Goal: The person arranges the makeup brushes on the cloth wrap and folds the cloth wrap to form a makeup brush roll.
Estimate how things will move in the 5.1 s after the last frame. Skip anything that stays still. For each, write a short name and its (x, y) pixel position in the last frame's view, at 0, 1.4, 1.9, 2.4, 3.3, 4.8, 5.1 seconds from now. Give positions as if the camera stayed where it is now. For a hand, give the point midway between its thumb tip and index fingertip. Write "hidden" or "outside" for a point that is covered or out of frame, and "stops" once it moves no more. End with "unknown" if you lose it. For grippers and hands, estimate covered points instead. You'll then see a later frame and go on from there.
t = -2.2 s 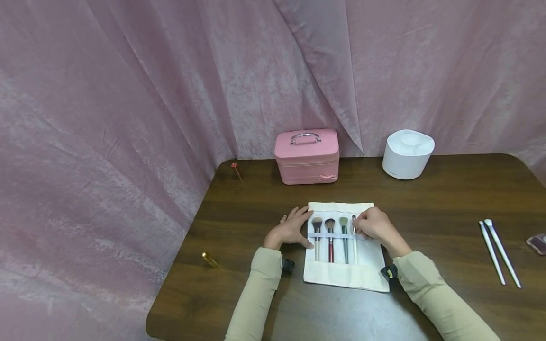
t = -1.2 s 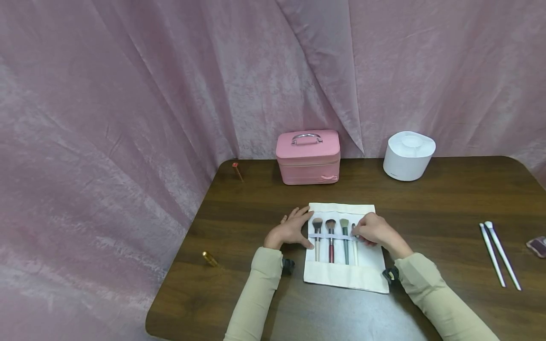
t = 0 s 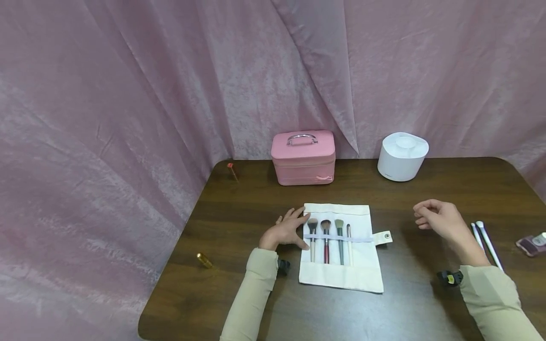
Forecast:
slim white makeup brush: (478, 239) hidden hidden (463, 240) (414, 215) (363, 207) (360, 211)

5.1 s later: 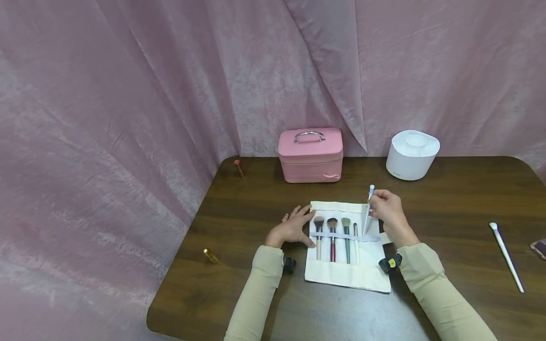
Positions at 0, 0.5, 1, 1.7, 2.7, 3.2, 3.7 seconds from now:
slim white makeup brush: (368, 210) (365, 221) (364, 229) (364, 241) stops
right hand: (367, 196) (360, 201) (359, 207) (359, 217) (361, 227) (366, 222) (385, 212)

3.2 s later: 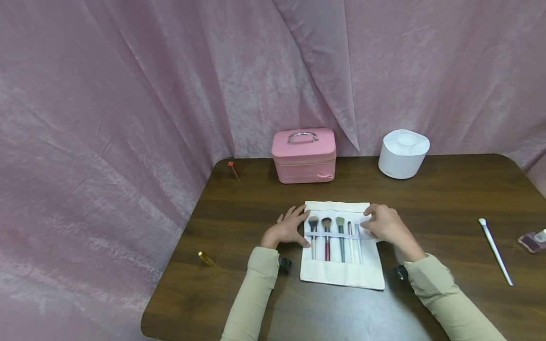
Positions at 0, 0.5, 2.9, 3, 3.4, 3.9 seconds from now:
white makeup brush with wider head: (497, 252) (497, 252) (476, 240) (469, 235) (444, 221) (420, 209)
right hand: (360, 221) (378, 211) (470, 219) (463, 216) (439, 204) (416, 193)

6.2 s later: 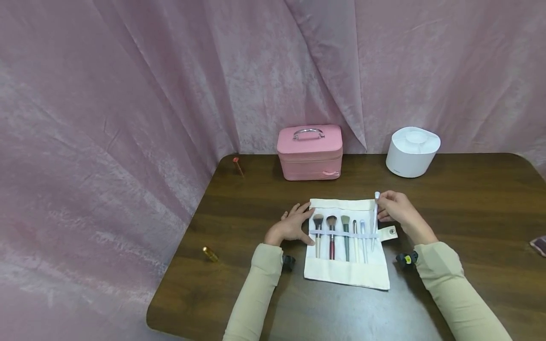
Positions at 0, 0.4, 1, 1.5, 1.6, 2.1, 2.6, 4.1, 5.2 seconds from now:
white makeup brush with wider head: (375, 221) (374, 234) (374, 241) (374, 242) (373, 242) (374, 243) (373, 239) (373, 239) (369, 230)
right hand: (372, 202) (368, 211) (367, 220) (368, 224) (368, 225) (368, 228) (369, 215) (323, 247) (330, 269)

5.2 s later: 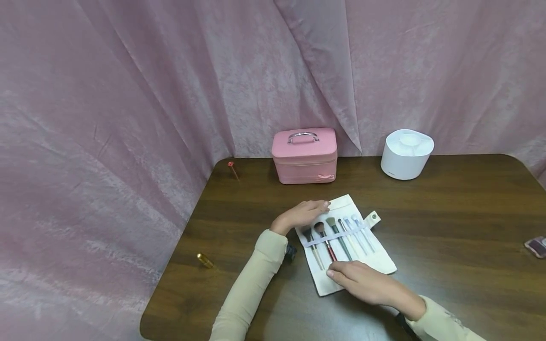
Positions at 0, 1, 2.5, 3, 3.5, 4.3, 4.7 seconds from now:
white cloth brush wrap: (343, 244) (339, 246) (338, 243) (339, 237) (339, 234) stops
thin dark-tipped makeup brush: (350, 239) (343, 231) (341, 233) (342, 231) (340, 230) hidden hidden
slim white makeup brush: (357, 237) (345, 224) (342, 226) (342, 225) (340, 225) hidden hidden
white makeup brush with wider head: (364, 234) (346, 218) (342, 218) stops
left hand: (325, 204) (309, 229) (306, 266) (309, 260) (302, 246) (306, 228) (309, 225)
right hand: (326, 274) (365, 273) (366, 263) (366, 252) (366, 240) (367, 229) (363, 228)

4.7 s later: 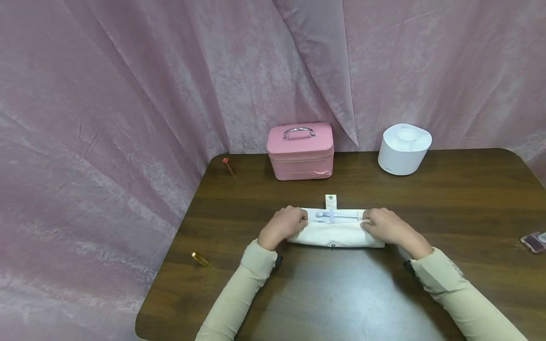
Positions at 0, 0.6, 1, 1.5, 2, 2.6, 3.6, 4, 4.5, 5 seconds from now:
left hand: (305, 222) (320, 237) (320, 240) (317, 235) (319, 226) (319, 217) (330, 232) stops
right hand: (360, 226) (360, 224) (344, 238) (345, 237) (342, 231) (339, 221) (333, 220) (334, 219) (332, 201) (332, 209)

